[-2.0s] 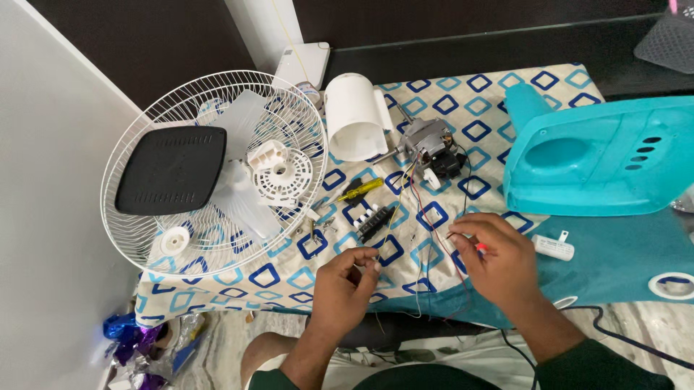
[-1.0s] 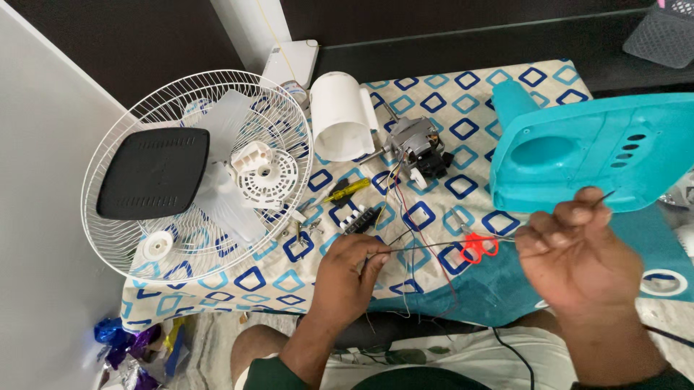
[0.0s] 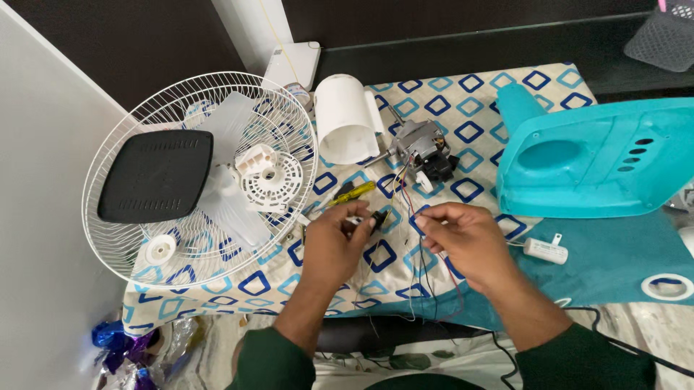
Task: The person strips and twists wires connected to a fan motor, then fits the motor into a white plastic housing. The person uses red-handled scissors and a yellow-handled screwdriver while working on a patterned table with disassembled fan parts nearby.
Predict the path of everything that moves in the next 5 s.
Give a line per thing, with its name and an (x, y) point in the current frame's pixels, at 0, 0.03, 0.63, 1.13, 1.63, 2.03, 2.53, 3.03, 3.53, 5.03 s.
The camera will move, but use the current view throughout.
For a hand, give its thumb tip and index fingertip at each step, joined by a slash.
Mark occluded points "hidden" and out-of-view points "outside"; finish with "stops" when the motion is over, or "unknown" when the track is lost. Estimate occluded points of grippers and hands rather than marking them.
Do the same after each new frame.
bundle of coloured motor wires: (419, 238) (419, 238) (407, 222) (403, 210) (406, 210) stops
thin dark wire: (424, 271) (424, 270) (411, 247) (408, 239) stops
left hand: (374, 223)/(368, 204) (371, 217)/(363, 195) (393, 177)/(394, 171) (395, 175)/(398, 168) (400, 175)/(404, 171) (401, 175)/(407, 172) (404, 176)/(409, 176) stops
right hand: (424, 223)/(420, 219) (417, 222)/(414, 218) (401, 186)/(399, 186) (403, 178)/(402, 175) (407, 180)/(405, 177) (407, 181)/(407, 178) (418, 168)/(404, 157) (413, 174)/(412, 166) (414, 178)/(415, 190) (423, 172)/(421, 166)

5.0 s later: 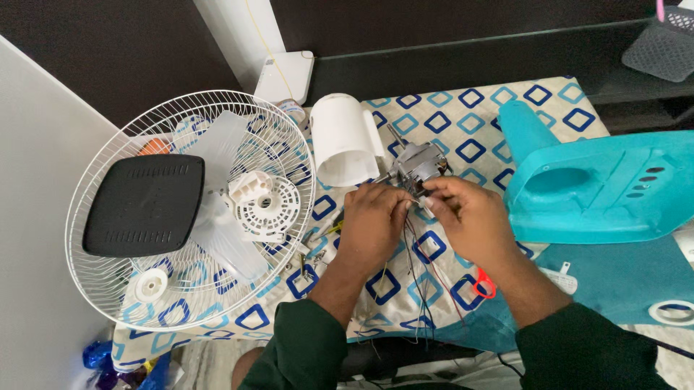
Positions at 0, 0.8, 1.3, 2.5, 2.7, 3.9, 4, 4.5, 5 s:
right hand: (427, 200)/(425, 192) (418, 208)/(420, 215) (426, 207)/(428, 192) (416, 207)/(420, 200) (422, 204)/(422, 211) (427, 203)/(424, 194) (425, 208)/(426, 191) (420, 206)/(420, 212) (417, 210)/(416, 196)

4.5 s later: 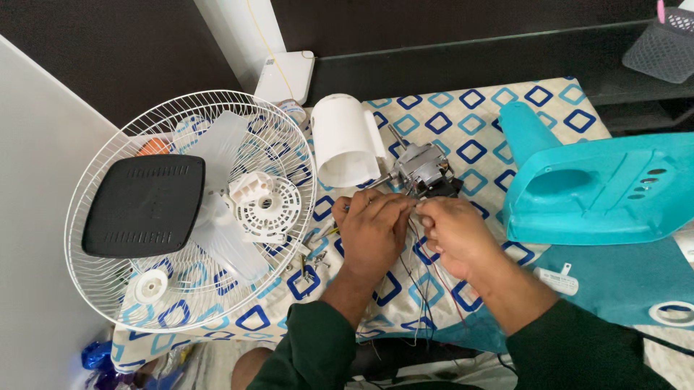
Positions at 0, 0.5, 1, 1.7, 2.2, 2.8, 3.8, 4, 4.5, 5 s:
left hand: (408, 207)/(413, 202) (405, 205)/(404, 205) (401, 206)/(406, 199) (383, 200)/(382, 191) (378, 202)/(378, 200) (385, 207)/(383, 204) (386, 202)/(384, 199) (386, 199)/(384, 197) (395, 206)/(395, 207) (402, 209)/(402, 202)
right hand: (420, 207)/(420, 213) (417, 212)/(416, 198) (415, 204)/(417, 211) (392, 204)/(392, 183) (390, 205)/(382, 190) (392, 198)/(392, 195) (392, 200)/(393, 187) (391, 202)/(394, 191) (411, 206)/(403, 195) (415, 204)/(411, 214)

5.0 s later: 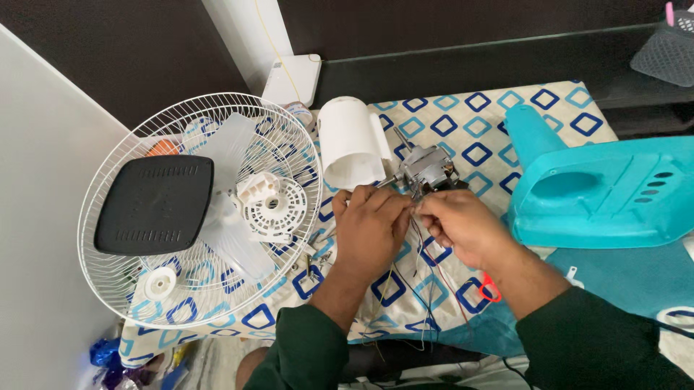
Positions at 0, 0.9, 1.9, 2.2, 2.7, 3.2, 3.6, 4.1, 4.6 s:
left hand: (409, 210)/(409, 202) (412, 212)/(410, 207) (418, 213)/(417, 209) (411, 212)/(410, 207) (413, 215)/(412, 213) (418, 216)/(425, 204) (420, 213)/(421, 202) (417, 218)/(424, 208) (415, 212)/(416, 204)
right hand: (422, 205)/(418, 215) (421, 211)/(421, 211) (426, 211)/(429, 215) (431, 205)/(425, 205) (424, 216)/(428, 212) (431, 209)/(435, 215) (429, 211)/(431, 205) (434, 210)/(434, 219) (425, 215)/(431, 204)

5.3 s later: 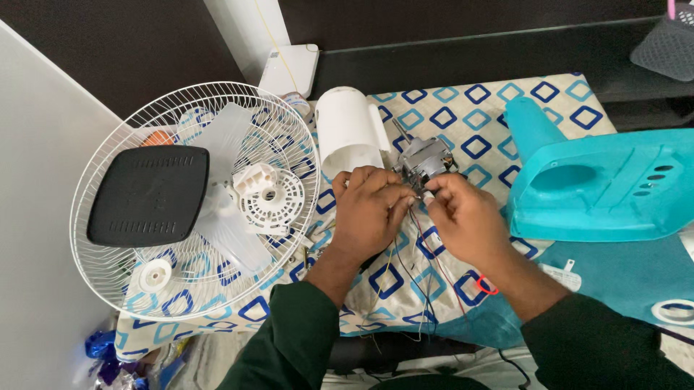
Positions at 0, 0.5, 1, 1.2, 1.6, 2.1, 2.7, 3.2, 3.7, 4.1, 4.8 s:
bundle of coloured motor wires: (420, 252) (419, 252) (419, 254) (419, 254) (419, 254) (407, 274) (411, 270) (408, 263) (410, 269) (415, 267) (394, 265)
thin dark wire: (406, 269) (406, 268) (403, 271) (403, 271) (403, 271) (399, 288) (399, 297) hidden hidden hidden hidden
left hand: (410, 201)/(410, 195) (413, 203)/(411, 198) (387, 208)/(392, 182) (376, 233)/(370, 205) (384, 301)/(381, 277) (381, 317)/(376, 298) (372, 306)/(356, 277) (407, 286)/(388, 255) (414, 321)/(418, 306) (389, 273)/(388, 256) (391, 270)/(412, 268)
right hand: (430, 204)/(431, 192) (425, 202)/(425, 202) (451, 199)/(448, 204) (440, 234)/(440, 231) (409, 297)/(419, 281) (404, 316)/(406, 317) (442, 288)/(454, 263) (411, 279)/(413, 264) (412, 273)/(407, 270) (417, 282)/(400, 285) (426, 283)/(412, 304)

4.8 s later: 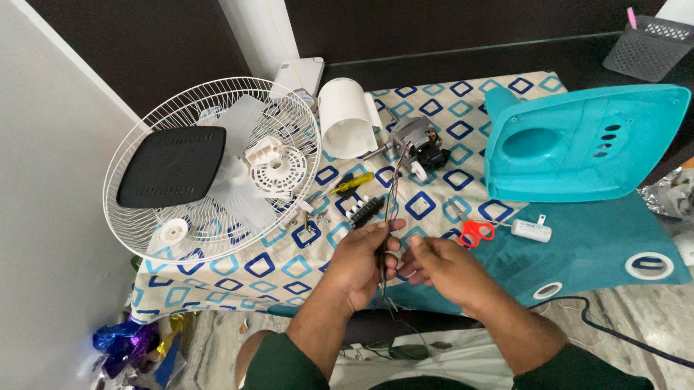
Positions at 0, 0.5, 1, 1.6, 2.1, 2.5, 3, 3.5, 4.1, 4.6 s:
white plastic motor housing: (348, 118) (348, 118) (348, 118) (348, 118) (348, 118) (348, 118) (348, 118) (348, 118) (350, 126) (302, 105)
bundle of coloured motor wires: (387, 238) (399, 243) (411, 245) (401, 237) (385, 226) (366, 246) (385, 250) (385, 250) (385, 250) (401, 245)
left hand: (382, 227)/(401, 226) (397, 262)/(416, 274) (388, 319)/(396, 303) (387, 242)/(405, 233) (353, 234)/(364, 226) (358, 247)/(364, 242) (355, 228)/(353, 210) (346, 155)/(323, 118) (316, 126)/(312, 116) (287, 141)/(269, 131)
right hand: (413, 239)/(402, 264) (409, 213)/(384, 229) (415, 222)/(390, 234) (417, 260)/(403, 278) (469, 234)/(463, 254) (452, 250)/(454, 257) (426, 170)/(452, 148) (397, 154)/(436, 127) (403, 159)/(428, 131) (416, 152)/(423, 134)

